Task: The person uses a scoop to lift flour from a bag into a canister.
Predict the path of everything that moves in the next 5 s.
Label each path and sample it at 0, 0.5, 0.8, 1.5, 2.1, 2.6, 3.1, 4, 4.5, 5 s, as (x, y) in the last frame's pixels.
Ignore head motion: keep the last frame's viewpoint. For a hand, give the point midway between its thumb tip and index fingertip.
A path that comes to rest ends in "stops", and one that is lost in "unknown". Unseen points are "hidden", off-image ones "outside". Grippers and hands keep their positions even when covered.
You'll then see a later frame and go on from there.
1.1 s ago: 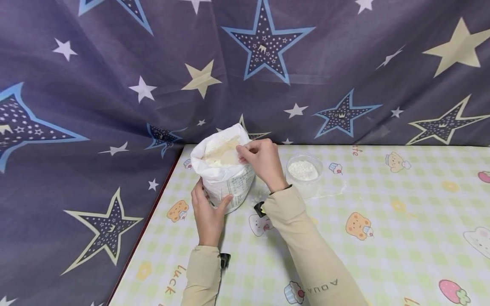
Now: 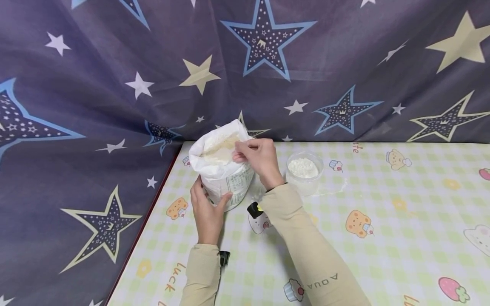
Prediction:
translucent plastic scoop: (226, 153) (231, 150) (233, 150) (236, 150) (242, 146) (257, 144) (275, 140) (309, 146) (317, 154) (319, 160)
right hand: (229, 146) (239, 140) (243, 140) (247, 140) (254, 136) (271, 135) (290, 134) (324, 139) (330, 146) (330, 148)

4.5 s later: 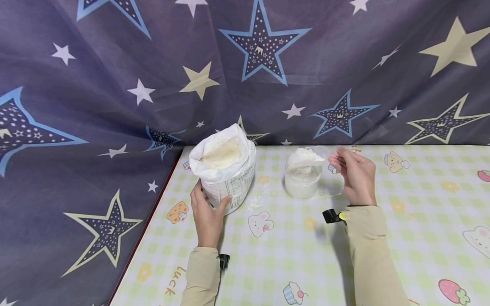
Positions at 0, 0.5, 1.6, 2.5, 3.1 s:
translucent plastic scoop: (315, 156) (317, 163) (315, 161) (321, 158) (304, 166)
right hand: (328, 148) (327, 151) (322, 148) (333, 149) (314, 161)

